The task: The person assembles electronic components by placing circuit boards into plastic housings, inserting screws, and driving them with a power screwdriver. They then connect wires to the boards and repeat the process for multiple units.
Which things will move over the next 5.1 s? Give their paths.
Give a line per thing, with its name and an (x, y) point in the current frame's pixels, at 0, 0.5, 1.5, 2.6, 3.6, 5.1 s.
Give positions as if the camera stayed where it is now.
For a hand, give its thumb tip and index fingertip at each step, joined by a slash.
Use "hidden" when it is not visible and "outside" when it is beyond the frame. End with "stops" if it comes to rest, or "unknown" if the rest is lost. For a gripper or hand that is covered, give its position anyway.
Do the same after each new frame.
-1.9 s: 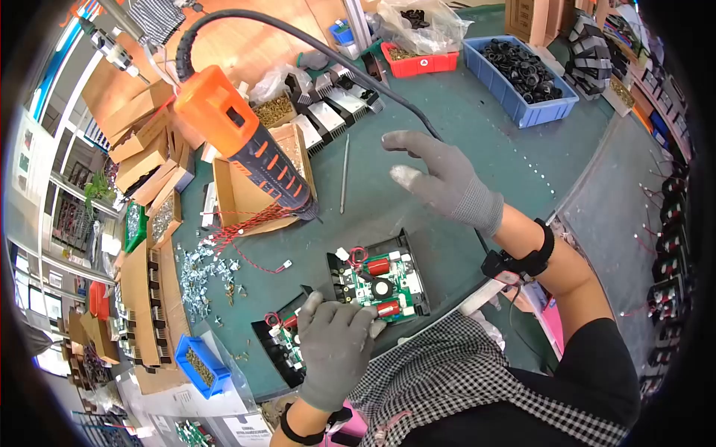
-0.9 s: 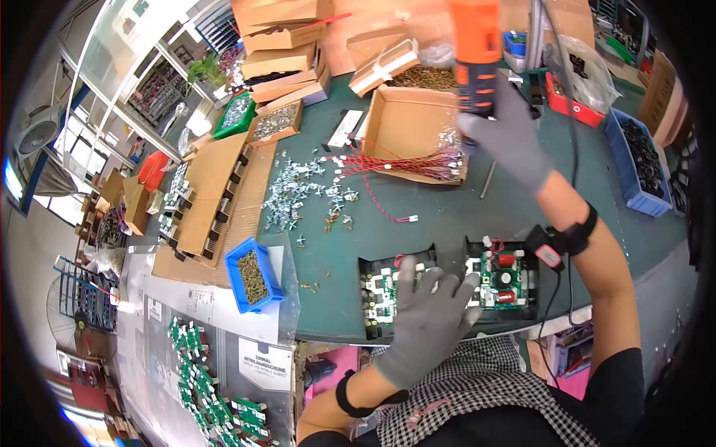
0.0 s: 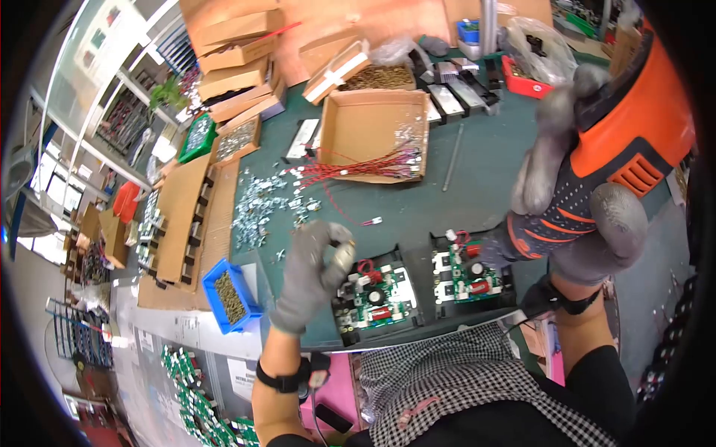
orange power screwdriver: (604, 168) (643, 182) (579, 161) (620, 177) (562, 160) (462, 151)
left hand: (353, 249)/(343, 241) (450, 277)/(440, 265) (466, 288)/(483, 275) (455, 281)/(464, 244) (454, 291)/(448, 268) (458, 302)/(459, 289)
right hand: (612, 192)/(555, 78) (658, 208)/(625, 72) (532, 191)/(553, 137) (572, 205)/(572, 131) (479, 200)/(509, 138) (420, 206)/(434, 152)

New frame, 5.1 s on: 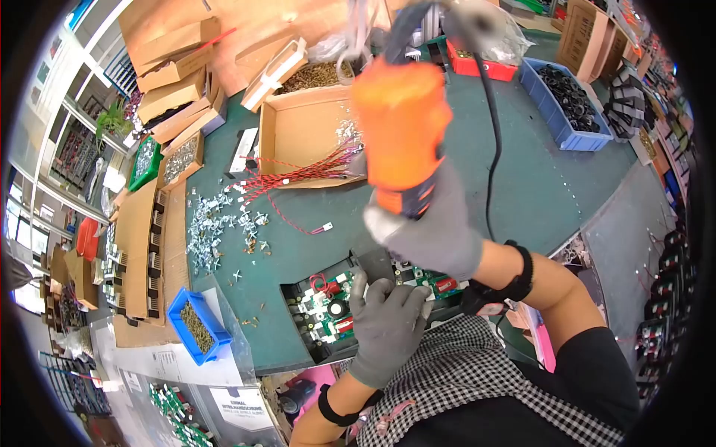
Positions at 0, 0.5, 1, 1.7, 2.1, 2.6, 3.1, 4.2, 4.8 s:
orange power screwdriver: (403, 145) (455, 146) (430, 145) (419, 145) (436, 146) (394, 137) (409, 137) (637, 221) (397, 174)
black housing with green circuit board: (428, 279) (429, 274) (432, 277) (431, 278) (417, 270) (421, 273) (377, 296) stops
left hand: (425, 302)/(423, 289) (425, 301)/(421, 288) (426, 299)/(420, 288) (424, 298)/(421, 286) (418, 296)/(414, 286) (416, 305)/(414, 288) (278, 300)/(268, 284) (431, 305)/(417, 284) (354, 341)/(293, 290)
right hand: (362, 214)/(371, 150) (386, 214)/(404, 136) (375, 213)/(392, 144) (376, 213)/(394, 146) (379, 206)/(393, 136) (361, 210)/(364, 150) (364, 219)/(349, 154) (620, 296)/(597, 107) (321, 246)/(328, 175)

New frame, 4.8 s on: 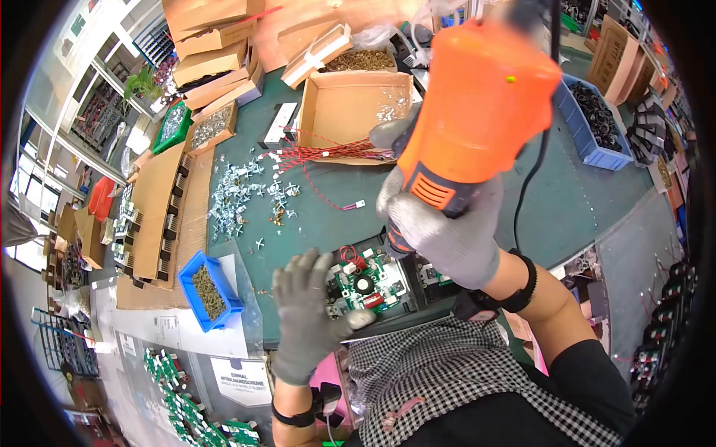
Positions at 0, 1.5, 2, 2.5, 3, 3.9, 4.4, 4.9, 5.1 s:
orange power screwdriver: (464, 140) (449, 125) (423, 175) (379, 174) (312, 157) (255, 183) (360, 145) (605, 187) (627, 192)
black housing with green circuit board: (365, 284) (365, 284) (365, 284) (365, 284) (365, 284) (363, 304) (358, 280) stops
left hand: (380, 315)/(325, 258) (280, 230)/(275, 225) (328, 286)/(319, 281) (331, 291)/(316, 286) (351, 323)/(326, 295) (357, 317)/(347, 304) (277, 224)/(269, 220) (405, 289)/(403, 252) (426, 290)/(429, 253)
right hand: (384, 200)/(402, 132) (394, 182)/(403, 90) (337, 239)/(358, 105) (285, 255)/(323, 120) (267, 238)/(278, 172) (251, 239)/(247, 181) (297, 231)/(282, 139) (536, 256)/(578, 103) (568, 256)/(600, 115)

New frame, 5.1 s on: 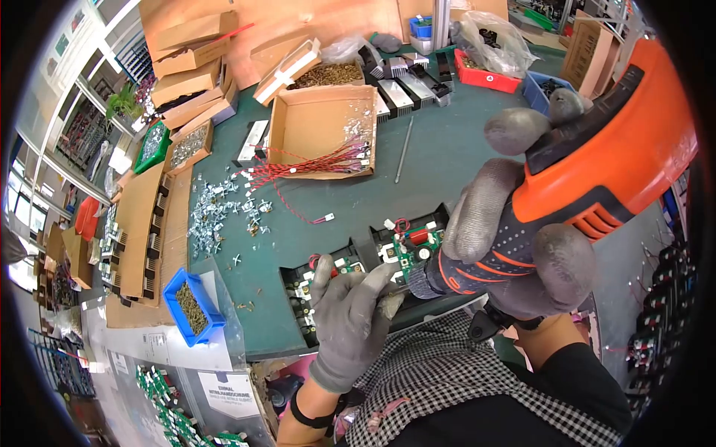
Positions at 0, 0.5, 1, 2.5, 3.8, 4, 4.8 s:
orange power screwdriver: (571, 190) (563, 174) (545, 169) (482, 172) (535, 151) (531, 155) (511, 196)
red and black wire with white connector: (294, 212) (294, 212) (294, 212) (294, 212) (286, 180) (200, 159) hidden
left hand: (390, 298)/(387, 262) (426, 290)/(421, 263) (423, 287)/(425, 268) (277, 279)/(268, 277) (272, 183)/(277, 179) (184, 132)/(187, 118) (376, 247)/(369, 243)
right hand: (505, 263)/(532, 111) (498, 213)/(522, 136) (488, 210)/(505, 142) (448, 224)/(436, 102) (477, 190)/(498, 95) (482, 196)/(496, 98) (439, 230)/(484, 151)

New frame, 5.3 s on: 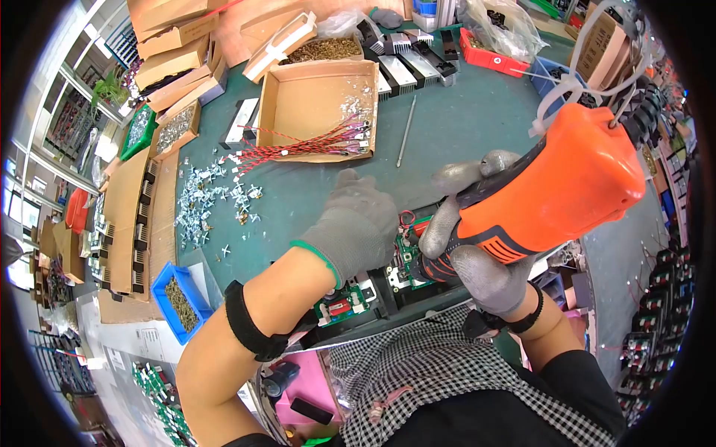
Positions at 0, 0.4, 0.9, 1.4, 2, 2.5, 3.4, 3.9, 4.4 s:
orange power screwdriver: (531, 207) (526, 209) (469, 200) (506, 180) (511, 179) (506, 329) (502, 342) (432, 207) (416, 201)
black housing with green circuit board: (341, 299) (341, 299) (341, 299) (341, 299) (341, 299) (341, 299) (341, 299) (326, 291) (329, 288)
red and black wire with white connector: hidden (289, 244) (313, 243) (340, 241) stops
left hand: (378, 239)/(371, 234) (381, 237)/(374, 233) (391, 234)/(393, 206) (234, 225)/(233, 219) (235, 226)/(236, 216) (304, 316)/(326, 301) (302, 323)/(335, 317) (329, 334)/(316, 313) (336, 326)/(326, 307)
right hand: (432, 242)/(478, 158) (429, 245)/(464, 174) (394, 259)/(387, 205) (418, 250)/(435, 144) (420, 270)/(443, 108) (507, 432)/(552, 74) (421, 403)/(499, 122) (350, 282)/(356, 179) (342, 279)/(332, 192)

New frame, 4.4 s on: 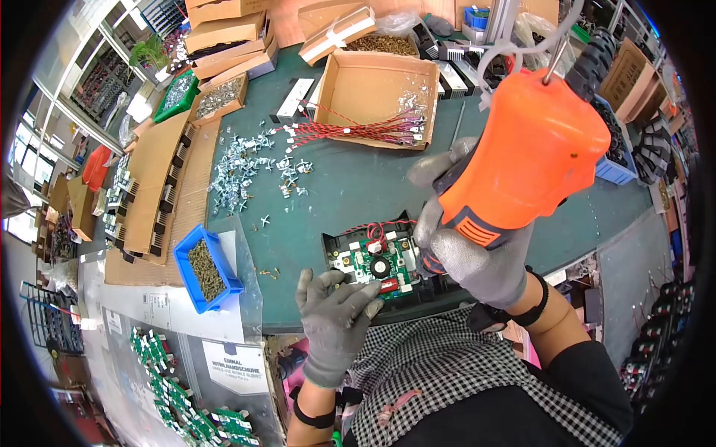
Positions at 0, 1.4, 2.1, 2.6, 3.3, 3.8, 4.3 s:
orange power screwdriver: (509, 173) (532, 163) (597, 174) (608, 166) (642, 114) (648, 122) (634, 117)
black housing with green circuit board: (377, 266) (402, 250) stops
left hand: (381, 304)/(375, 284) (282, 273)/(274, 266) (400, 274)/(382, 249) (414, 256)/(414, 224) (444, 169)/(453, 118) (453, 191)/(443, 138) (441, 168)/(436, 133)
right hand: (428, 241)/(444, 155) (492, 209)/(492, 111) (585, 245)/(557, 72) (550, 196)/(555, 88) (627, 122)/(623, 56) (640, 159)/(644, 81) (585, 124)/(605, 75)

